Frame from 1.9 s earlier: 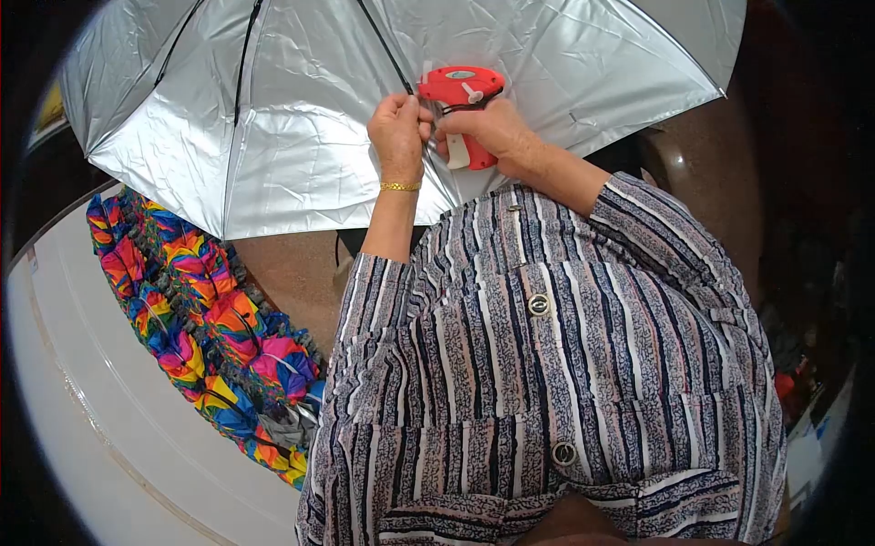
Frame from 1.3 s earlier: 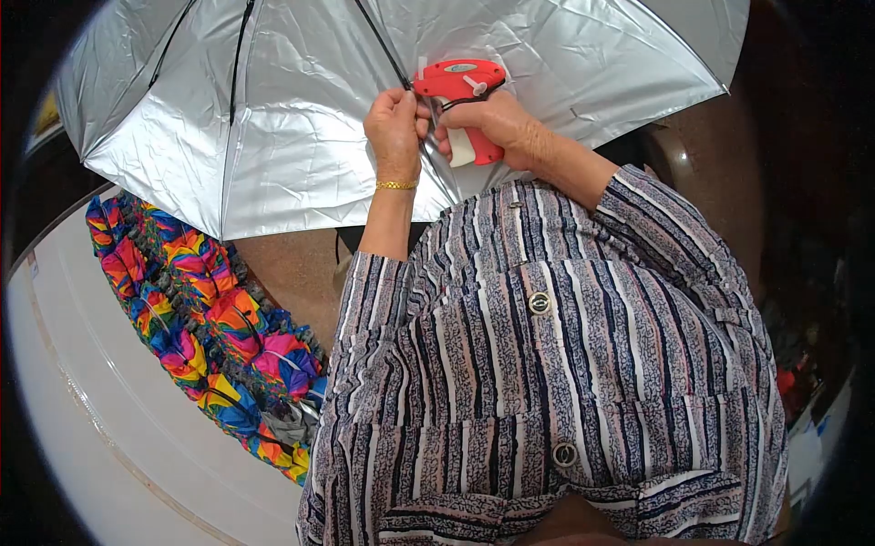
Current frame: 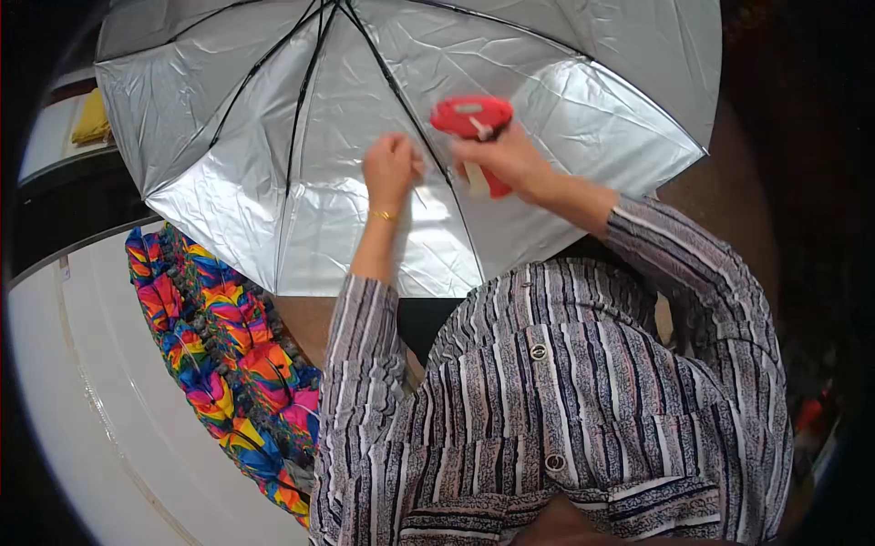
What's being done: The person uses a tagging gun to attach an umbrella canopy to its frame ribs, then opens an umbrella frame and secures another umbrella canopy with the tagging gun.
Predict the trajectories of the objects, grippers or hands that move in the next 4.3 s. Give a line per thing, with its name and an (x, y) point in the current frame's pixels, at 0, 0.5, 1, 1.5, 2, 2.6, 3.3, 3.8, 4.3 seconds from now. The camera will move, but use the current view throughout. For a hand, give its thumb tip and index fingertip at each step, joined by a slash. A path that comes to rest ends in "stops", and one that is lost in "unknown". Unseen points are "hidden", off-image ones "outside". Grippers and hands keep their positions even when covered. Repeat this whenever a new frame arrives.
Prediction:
red tagging gun: (476, 132) (430, 73) (434, 77) (436, 73) (430, 69) (424, 63) (531, 229) (539, 92) (653, 46)
open silver-lined umbrella: (403, 130) (404, 119) (405, 126) (409, 126) (407, 126) (404, 132) (423, 163) (397, 155) (401, 215)
left hand: (411, 140)/(413, 145) (395, 83)/(391, 83) (396, 82)/(393, 80) (398, 82)/(395, 81) (396, 84)/(394, 84) (394, 86)/(391, 88) (306, 199)/(289, 196) (318, 194)/(312, 197) (417, 201)/(417, 201)
right hand: (451, 146)/(455, 144) (408, 89)/(412, 88) (414, 79)/(409, 86) (414, 76)/(408, 84) unknown

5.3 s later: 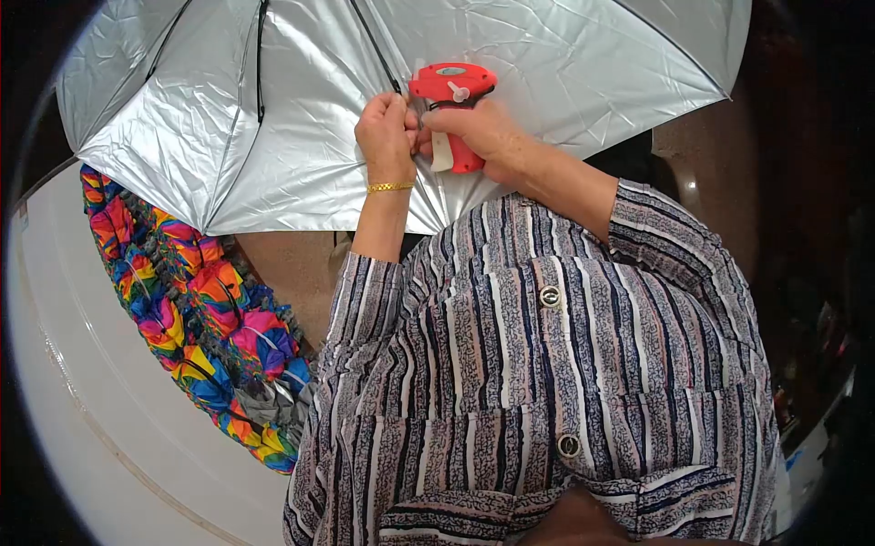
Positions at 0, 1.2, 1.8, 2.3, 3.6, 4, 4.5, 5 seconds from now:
red tagging gun: (454, 104) (454, 106) (459, 104) (458, 108) (457, 99) (483, 115) outside outside
open silver-lined umbrella: (390, 93) (390, 98) (390, 99) (393, 101) (392, 102) (409, 67) (420, 36) (419, 42)
left hand: (399, 96)/(407, 98) (392, 98)/(400, 101) (391, 99)/(401, 103) (391, 100)/(402, 105) (403, 98)/(411, 102) (417, 111)/(421, 118) outside outside
right hand: (427, 119)/(423, 118) (431, 121)/(427, 124) (436, 115)/(429, 118) (435, 116)/(429, 116) (432, 123)/(432, 126) (453, 128)/(452, 130) outside outside

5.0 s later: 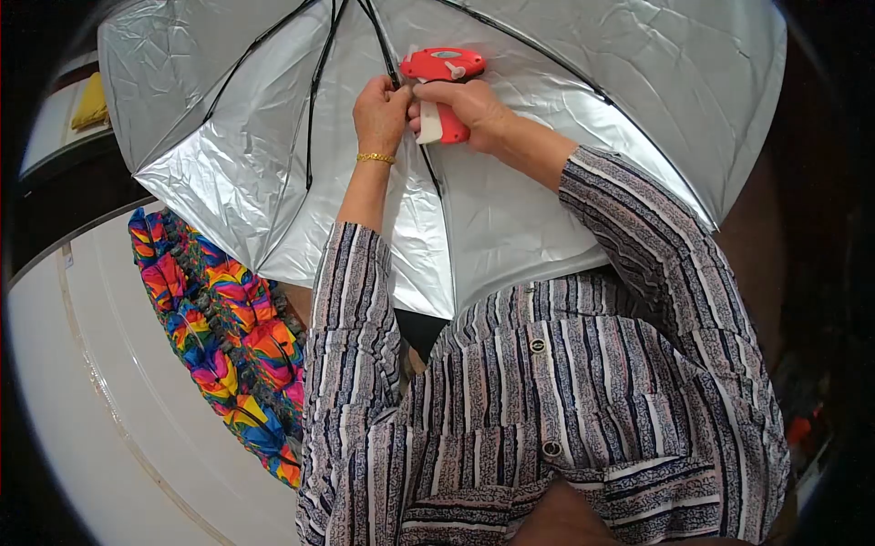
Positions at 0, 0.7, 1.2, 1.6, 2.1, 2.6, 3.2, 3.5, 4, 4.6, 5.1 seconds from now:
red tagging gun: (443, 85) (441, 79) (435, 70) (549, 179) (580, 178) (635, 11) (494, 226) (487, 223) (475, 204) (432, 198) (429, 190)
open silver-lined umbrella: (431, 134) (427, 131) (425, 129) (434, 133) (434, 141) (419, 172) (442, 163) (447, 167) (451, 177) (448, 194) (456, 193)
left hand: (407, 90)/(401, 91) (412, 90)/(407, 89) (410, 89)/(405, 91) (346, 133)/(330, 130) (319, 195)/(299, 196) (330, 163)/(326, 171) (359, 131)/(368, 132) (358, 137)/(364, 140) (373, 133)/(380, 137) (409, 233)/(421, 241) (447, 226)/(458, 239)
right hand: (419, 90)/(415, 95) (419, 83)/(414, 92) (414, 85)/(418, 91) (532, 179)/(526, 181) (565, 185)/(559, 164) (651, 58)/(636, 26) (482, 248)/(480, 232) (471, 241)/(472, 229) (451, 181)/(444, 184) (406, 162)/(406, 167) (411, 146)/(413, 154)

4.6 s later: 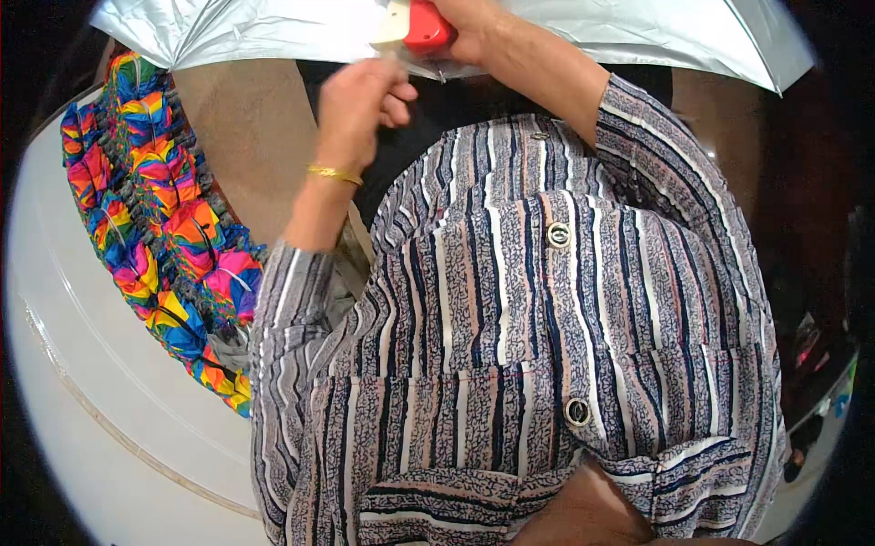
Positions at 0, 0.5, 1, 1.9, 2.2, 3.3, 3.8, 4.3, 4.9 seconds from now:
red tagging gun: (417, 25) (416, 15) (428, 12) (561, 15) (551, 14) (519, 24) (518, 26) (518, 26) (496, 19)
open silver-lined umbrella: (437, 27) (451, 25) (469, 28) (475, 11) (474, 13) (471, 13) (467, 15) (468, 18) (435, 4)
left hand: (380, 51)/(393, 68) (432, 56)/(440, 77) (461, 70)/(467, 93) (438, 62)/(422, 84) (467, 5)/outside (463, 9)/(464, 9) (463, 9)/(465, 7) (463, 11)/(464, 8) (449, 13)/(451, 12)
right hand: outside outside outside (545, 11)/(531, 9) (536, 3)/(521, 5) (490, 29)/(487, 30) (492, 31)/(485, 32) (493, 29)/(484, 28) (473, 23)/(475, 28)

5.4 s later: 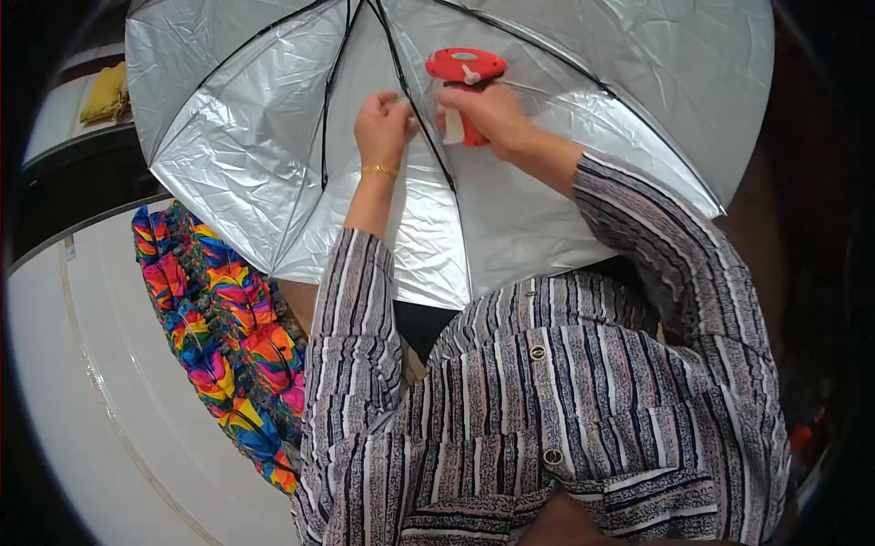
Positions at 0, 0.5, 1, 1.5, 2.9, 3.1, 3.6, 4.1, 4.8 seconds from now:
red tagging gun: (465, 85) (451, 84) (452, 83) (452, 79) (453, 91) (521, 181) (554, 176) (614, 11) (629, 3)
open silver-lined umbrella: (437, 134) (439, 137) (442, 140) (440, 139) (436, 152) (435, 165) (443, 163) (408, 185) (384, 206)
left hand: (408, 107)/(404, 103) (411, 90)/(411, 85) (414, 91)/(412, 85) (414, 89)/(413, 83) (409, 103)/(404, 99) (370, 141)/(360, 137) (332, 203)/(307, 196) (349, 166)/(341, 173) (361, 181)/(371, 184)
right hand: (441, 102)/(446, 101) (428, 96)/(426, 100) (431, 90)/(425, 96) (431, 86)/(425, 94) (437, 95)/(435, 102) (513, 179)/(508, 189) (536, 184)/(532, 178) outside outside

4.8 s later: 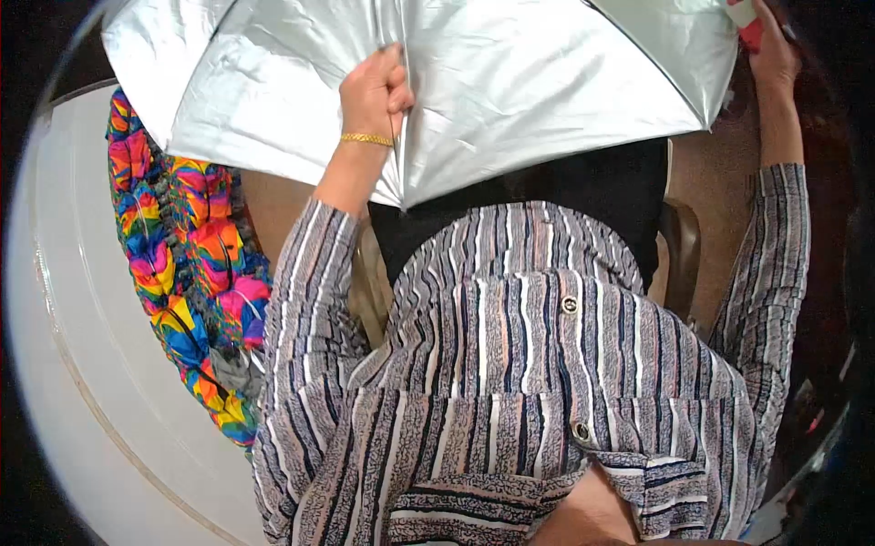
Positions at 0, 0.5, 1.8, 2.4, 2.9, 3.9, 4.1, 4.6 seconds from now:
red tagging gun: (745, 22) hidden (505, 148) (565, 104) (541, 102) (532, 104) stops
open silver-lined umbrella: (417, 79) (439, 126) (463, 102) (465, 76) (466, 81) (465, 89) (465, 89) hidden
left hand: (392, 52)/(402, 61) (386, 69)/(396, 73) (361, 41)/(372, 49) (487, 78)/(489, 80) (488, 86)/(488, 83) stops

